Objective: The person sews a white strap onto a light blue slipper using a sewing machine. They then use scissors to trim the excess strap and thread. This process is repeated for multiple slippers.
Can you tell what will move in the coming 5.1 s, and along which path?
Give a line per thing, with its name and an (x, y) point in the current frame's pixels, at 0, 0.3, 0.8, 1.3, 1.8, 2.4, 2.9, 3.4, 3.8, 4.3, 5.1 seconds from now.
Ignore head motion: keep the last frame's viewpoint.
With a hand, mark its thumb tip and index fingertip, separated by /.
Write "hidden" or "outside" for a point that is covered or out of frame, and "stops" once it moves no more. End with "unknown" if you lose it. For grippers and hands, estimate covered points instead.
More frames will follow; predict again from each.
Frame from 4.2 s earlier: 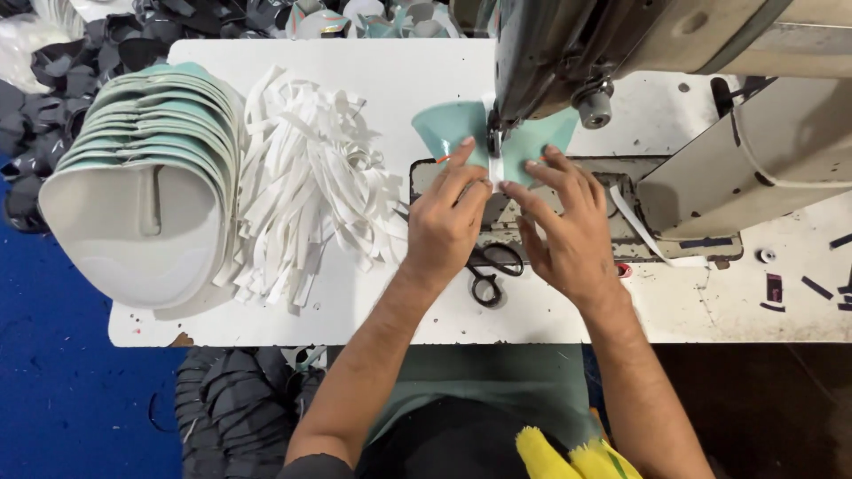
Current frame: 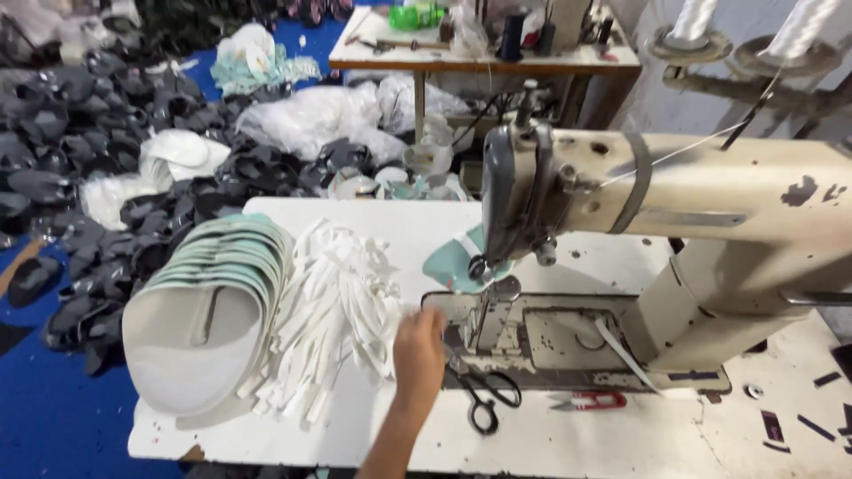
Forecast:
black-handled scissors: (471, 382) (471, 382) (471, 382) (471, 382) (471, 382) (471, 382) (471, 353) (525, 468) (461, 458) (496, 430) (472, 385)
thin white thread: hidden (497, 298) (492, 293) (495, 381) (516, 370) (406, 388) (416, 373) (434, 336) (435, 332) (434, 356) (461, 279)
left hand: (442, 319)/(444, 316) (473, 324)/(473, 326) (487, 316)/(493, 315) (448, 478)/(445, 468) (468, 327)/(491, 323) (444, 429)/(443, 427) (448, 407)/(449, 404) (450, 366)/(448, 362) (444, 347)/(442, 342) (440, 364)/(437, 359) (459, 284)/(454, 278)

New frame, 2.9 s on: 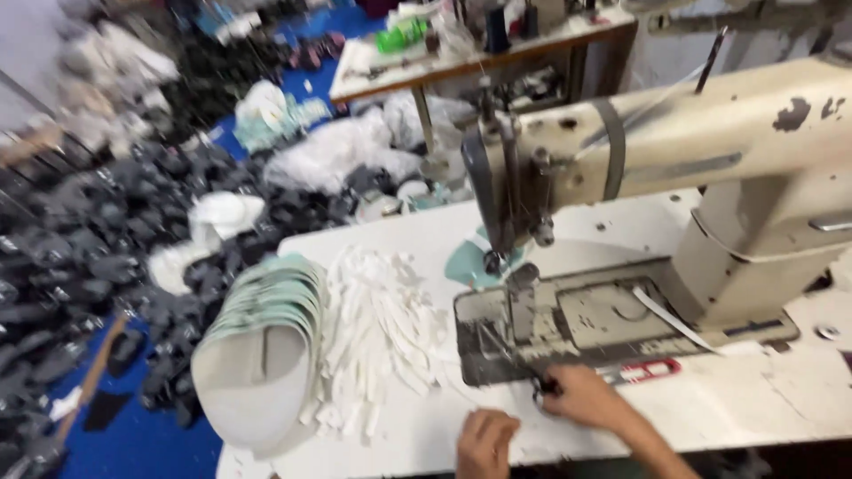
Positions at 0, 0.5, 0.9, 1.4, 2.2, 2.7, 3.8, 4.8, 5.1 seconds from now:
black-handled scissors: (524, 369) outside outside (570, 448) (540, 407) (540, 407) (552, 409) (567, 418) (562, 415)
thin white thread: (473, 399) (481, 360) (481, 356) (486, 383) (496, 296) (497, 298) (489, 290) stops
left hand: (513, 429)/(513, 426) (504, 389)/(502, 384) (494, 370)/(491, 365) (493, 390)/(489, 385) (496, 302)/(489, 297) (497, 303)/(489, 297) (491, 296)/(482, 292) stops
right hand: (551, 400)/(550, 384) outside outside outside (592, 447)/(579, 423) (588, 445)/(571, 416) (583, 438)/(567, 410) (590, 441)/(577, 419) (583, 369)/(587, 351)

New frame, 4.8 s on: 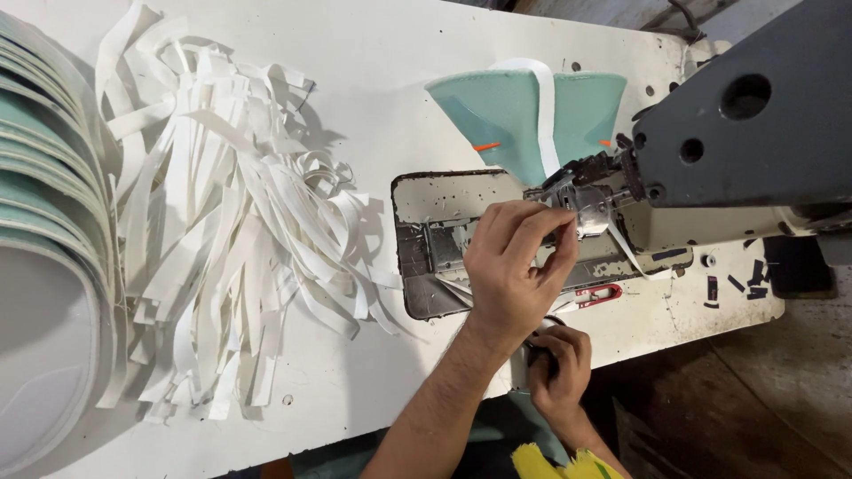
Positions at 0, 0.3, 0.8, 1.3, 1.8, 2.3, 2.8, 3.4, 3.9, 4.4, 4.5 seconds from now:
light blue slipper upper: (35, 346) (35, 346) (35, 346) (35, 346) (35, 346) (35, 346) (35, 346) outside (116, 446) (551, 406) (541, 403)
thin white thread: (578, 213) (577, 212) (583, 206) (591, 199) (600, 205) (607, 257) hidden hidden hidden hidden hidden
left hand: (573, 223)/(565, 215) (574, 224)/(565, 214) (568, 224)/(562, 211) (570, 217)/(564, 208) (574, 222)/(572, 213) (579, 229)/(582, 211) (249, 350)/(60, 428) outside outside (311, 245)/(279, 241) (289, 226)/(277, 225)
right hand: (544, 357)/(541, 339) (602, 311)/(616, 294) (589, 204)/(613, 182) (613, 197)/(638, 166) (675, 200)/(687, 196) (680, 338)/(682, 339) (600, 319)/(605, 311) (553, 367)/(563, 353) (593, 387)/(591, 373) (605, 394)/(592, 371) (595, 396)/(583, 373)

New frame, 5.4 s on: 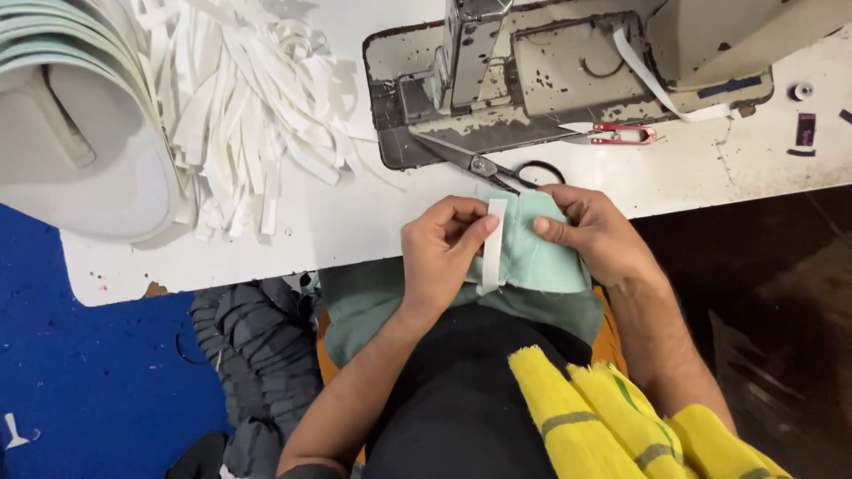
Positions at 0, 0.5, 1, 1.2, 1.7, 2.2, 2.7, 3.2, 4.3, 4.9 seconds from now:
light blue slipper upper: (522, 246) (523, 259) (511, 270) (510, 270) (514, 262) (509, 146) (501, 126) (507, 123) (494, 79) (474, 91)
white strap: (493, 245) (500, 251) (495, 264) (496, 267) (501, 263) (475, 129) (469, 102) (480, 100) (482, 93) (470, 97)
left hand: (493, 222)/(488, 219) (505, 232)/(498, 234) (503, 242)/(476, 225) (505, 246)/(487, 232) (509, 225)/(489, 224) (477, 56)/(474, 59) (472, 33)/(473, 31) (482, 33)/(462, 20) (482, 34)/outside (475, 40)/outside
right hand: (533, 226)/(521, 208) (522, 241)/(519, 226) (513, 245)/(519, 238) (514, 243)/(520, 237) (517, 225)/(524, 212) (513, 56)/(526, 4) (510, 13)/outside outside outside (521, 133)/(561, 37)

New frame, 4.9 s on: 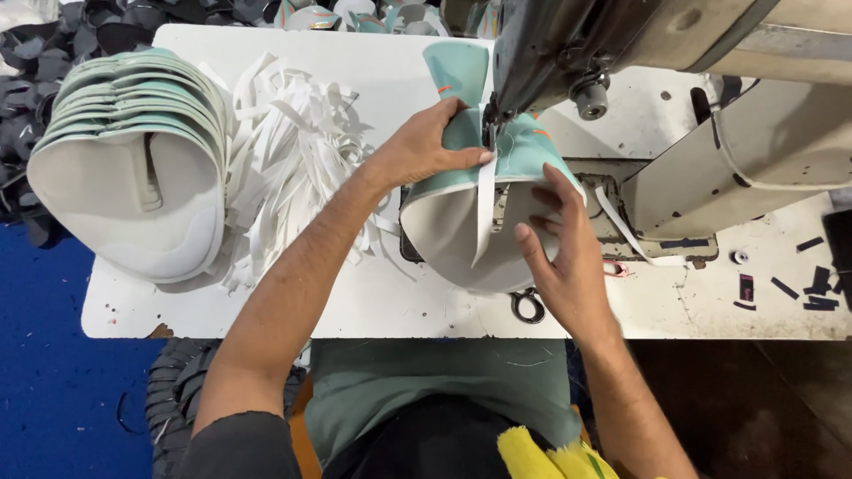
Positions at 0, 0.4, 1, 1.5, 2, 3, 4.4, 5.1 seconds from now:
light blue slipper upper: (461, 72) (461, 72) (461, 72) (401, 138) (331, 143) hidden hidden hidden
light blue slipper upper: (490, 193) (513, 185) (525, 181) (515, 181) (515, 181) (515, 181) (474, 111) (478, 108)
black-handled scissors: (522, 298) (522, 298) (522, 298) (481, 299) (448, 245) (456, 279) (462, 247) (462, 247)
white strap: (486, 197) (499, 154) (514, 143) (500, 146) (500, 146) (500, 146) (477, 97) (490, 88)
left hand: (490, 164)/(471, 115) (491, 184)/(491, 168) (492, 180)/(489, 175) (405, 140)/(379, 117) (339, 178)/(328, 176) (358, 207)/(360, 195) (467, 150)/(462, 150) (285, 187)/(245, 169)
right hand: (519, 227)/(549, 170) (540, 143)/(557, 103) (596, 219)/(616, 197) (510, 328)/(515, 307) (457, 275)/(460, 274) (451, 300)/(460, 302) (591, 189)/(595, 138) (684, 260)/(664, 252)

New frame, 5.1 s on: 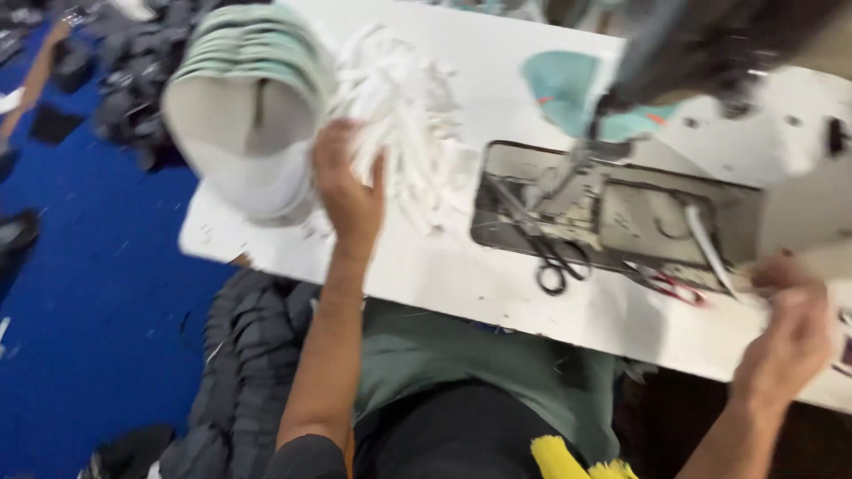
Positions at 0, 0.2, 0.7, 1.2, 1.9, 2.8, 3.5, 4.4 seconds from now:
light blue slipper upper: (242, 144) (239, 137) (239, 136) (500, 287) (559, 315) (582, 323) (615, 235) (621, 195)
black-handled scissors: (535, 237) (535, 237) (522, 218) (540, 220) (540, 220) (540, 220) hidden hidden
white strap: hidden hidden hidden hidden (494, 298) (555, 324) (580, 223) (587, 206)
left hand: (381, 148)/(349, 125) (268, 174)/(192, 180) (248, 194)/(214, 186) (418, 316)/(419, 284) (496, 288)/(495, 279) (568, 302)/(554, 302) (590, 186)/(584, 185) (597, 162)/(581, 127)
right hand: (790, 287)/(765, 275) (643, 293)/(630, 283) (542, 273)/(530, 260) (569, 265)/(562, 245) (578, 303)/(580, 294) (572, 313)/(573, 309) (630, 215)/(646, 181) (639, 155)/(640, 138)

